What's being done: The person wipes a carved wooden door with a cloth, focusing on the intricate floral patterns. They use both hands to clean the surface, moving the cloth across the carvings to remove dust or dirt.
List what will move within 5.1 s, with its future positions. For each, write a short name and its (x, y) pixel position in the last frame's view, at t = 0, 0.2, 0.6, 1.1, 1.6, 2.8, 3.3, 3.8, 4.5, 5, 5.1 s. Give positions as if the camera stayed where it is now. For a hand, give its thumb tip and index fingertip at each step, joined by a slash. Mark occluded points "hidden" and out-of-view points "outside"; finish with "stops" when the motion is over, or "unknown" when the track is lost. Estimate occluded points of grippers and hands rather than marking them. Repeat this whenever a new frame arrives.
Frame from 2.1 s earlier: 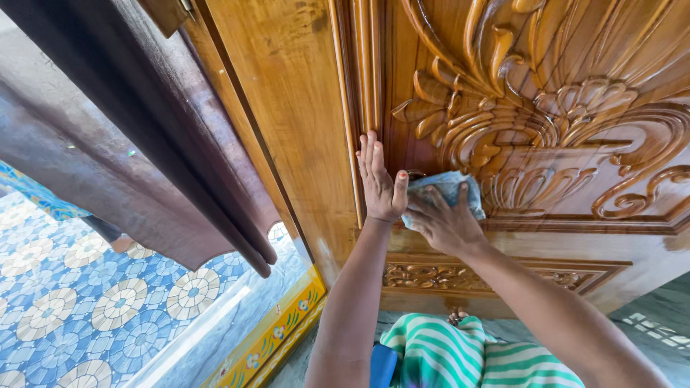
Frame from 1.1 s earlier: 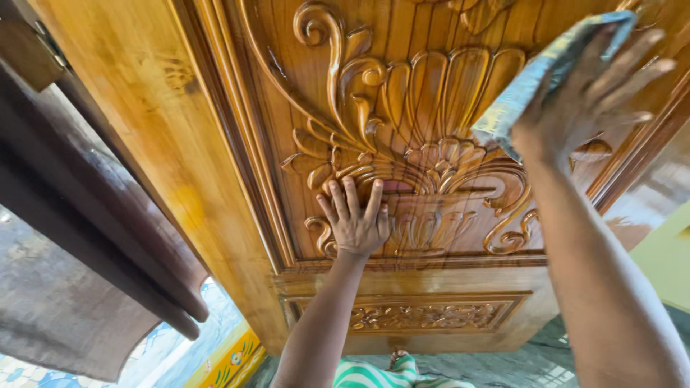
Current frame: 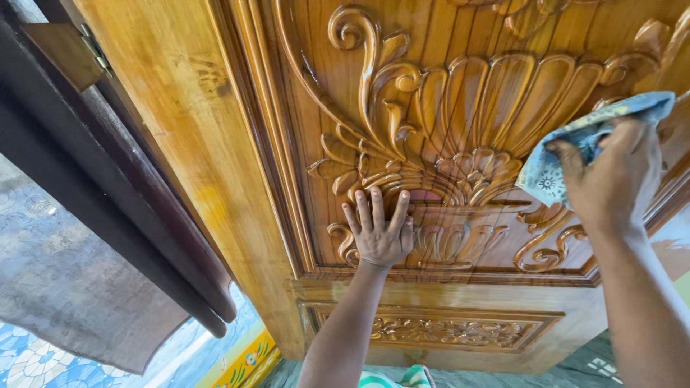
blue patterned cloth: (588, 140) (586, 129) (579, 131) (477, 229) (459, 231) (432, 256) (454, 254) (522, 193) (551, 249) (651, 159) (646, 147)
left hand: (407, 218)/(405, 193) (407, 218)/(406, 193) (405, 222)/(406, 197) (418, 234)/(411, 202) (417, 225)/(414, 201) (417, 226)/(411, 201) (409, 232)/(409, 199) (404, 226)/(407, 198) stops
right hand: (562, 152)/(617, 130) (571, 138)/(638, 100) (557, 139)/(608, 107) (419, 239)/(437, 215) (459, 234)/(487, 211) (458, 238)/(463, 233) (406, 262)/(411, 248) (475, 202)/(506, 171) (539, 242)/(580, 231) (632, 141)/outside (633, 124)/outside

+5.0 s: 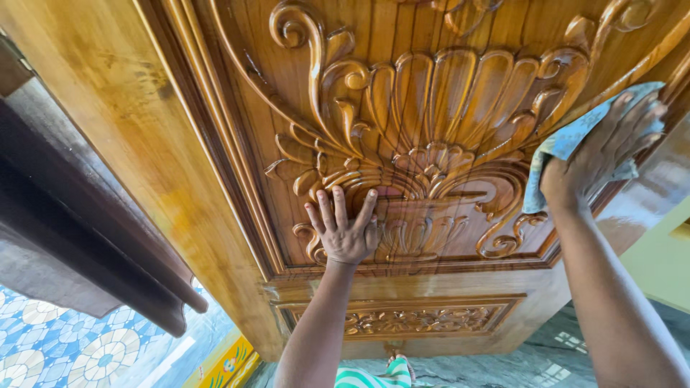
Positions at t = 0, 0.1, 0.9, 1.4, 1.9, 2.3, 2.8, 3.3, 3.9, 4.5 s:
blue patterned cloth: (591, 142) (586, 131) (320, 115) (346, 135) (352, 167) (352, 167) (311, 60) (325, 133) (341, 257) (320, 119)
left hand: (370, 215)/(373, 192) (371, 216)/(374, 193) (377, 219)/(379, 194) (369, 228)/(362, 206) (345, 212)/(323, 181) (373, 184)/(341, 150) (351, 45)/outside (358, 140)/(337, 101) (361, 266)/(352, 243) (353, 116)/(342, 79)
right hand: (574, 126)/(627, 98) (573, 111)/(621, 78) (290, 174)/(250, 166) (294, 143)/(298, 98) (328, 199)/(319, 158) (402, 180)/(402, 149) (414, 183)/(414, 154) (410, 188)/(413, 161) stops

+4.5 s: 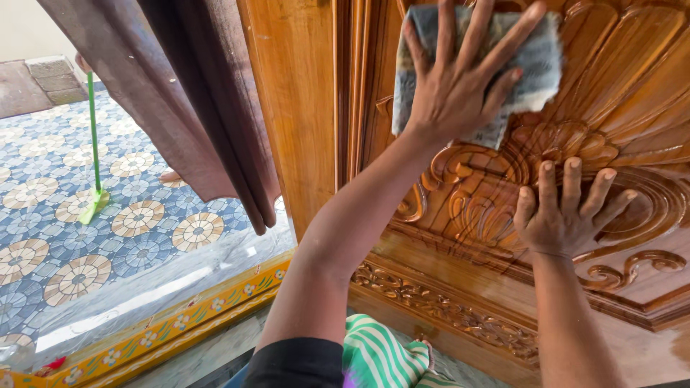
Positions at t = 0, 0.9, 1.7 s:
blue patterned cloth: (474, 73) (431, 160) (408, 223)
left hand: (513, 81)/(521, 36) (468, 180)/(470, 146) (430, 243)/(439, 219)

